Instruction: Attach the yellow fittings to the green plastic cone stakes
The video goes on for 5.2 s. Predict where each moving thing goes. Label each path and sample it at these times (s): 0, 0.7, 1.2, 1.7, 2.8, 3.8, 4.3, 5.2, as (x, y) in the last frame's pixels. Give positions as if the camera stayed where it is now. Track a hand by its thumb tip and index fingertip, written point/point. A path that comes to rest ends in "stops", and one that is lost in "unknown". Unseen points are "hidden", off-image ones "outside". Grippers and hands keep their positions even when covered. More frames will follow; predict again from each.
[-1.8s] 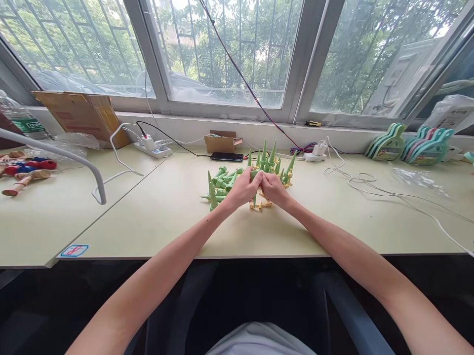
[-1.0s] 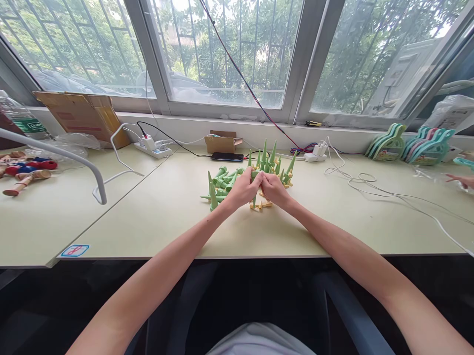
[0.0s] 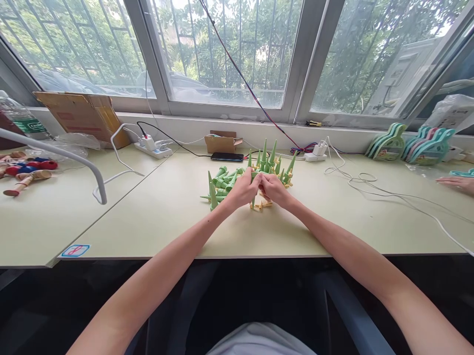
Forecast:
green plastic cone stake: (253, 197) (256, 193) (259, 188) (260, 186) (259, 188) stops
left hand: (262, 174)/(256, 181) (264, 171)/(258, 178) (265, 175)/(262, 173) (266, 181)/(264, 180) (263, 186)/(264, 181) (261, 189)/(262, 184) stops

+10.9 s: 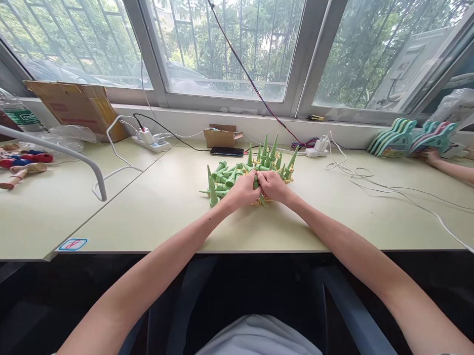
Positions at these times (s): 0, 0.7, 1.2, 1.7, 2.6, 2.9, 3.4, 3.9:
left hand: (259, 189)/(258, 185) (259, 184)/(261, 180) (260, 181)/(262, 175) (262, 176)/(256, 167) (261, 176)/(259, 167) (261, 177)/(260, 168) (260, 178)/(260, 170) (259, 180)/(260, 172)
right hand: (257, 173)/(263, 186) (257, 170)/(262, 185) (257, 167)/(263, 182) stops

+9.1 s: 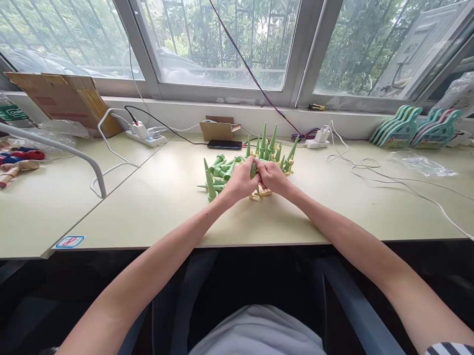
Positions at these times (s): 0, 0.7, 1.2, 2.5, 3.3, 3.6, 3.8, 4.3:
left hand: (259, 175)/(260, 170) (261, 177)/(261, 172) (261, 177)/(257, 172) (264, 168)/(262, 158) (267, 168)/(260, 167) (266, 162)/(257, 163) (264, 164)/(255, 163) (270, 165)/(259, 166)
right hand: (253, 159)/(259, 180) (254, 160)/(262, 181) (253, 161)/(262, 178) (262, 155)/(269, 174) stops

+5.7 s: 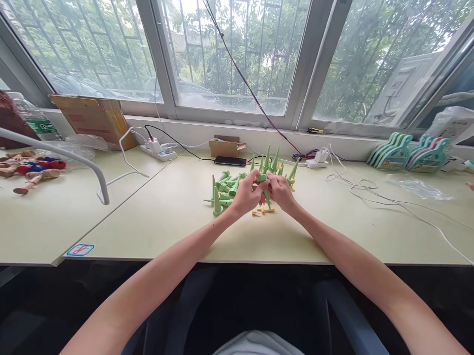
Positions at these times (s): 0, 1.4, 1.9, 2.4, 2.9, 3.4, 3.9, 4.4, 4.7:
green plastic cone stake: (264, 186) (262, 182) (262, 184) (263, 183) (260, 175) (258, 173) stops
left hand: (274, 181)/(261, 184) (262, 174)/(261, 193) (264, 177)/(263, 185) (271, 179)/(263, 183) (265, 175)/(263, 179) (259, 173)/(260, 183) (262, 173)/(260, 183) (255, 170)/(257, 181) (261, 172)/(258, 184)
right hand: (265, 170)/(272, 190) (267, 172)/(270, 189) (266, 173)/(269, 186) (265, 171)/(273, 188) (261, 176)/(269, 188) (255, 184)/(265, 192) (255, 186)/(262, 195) (253, 186)/(264, 194) (254, 188)/(259, 194)

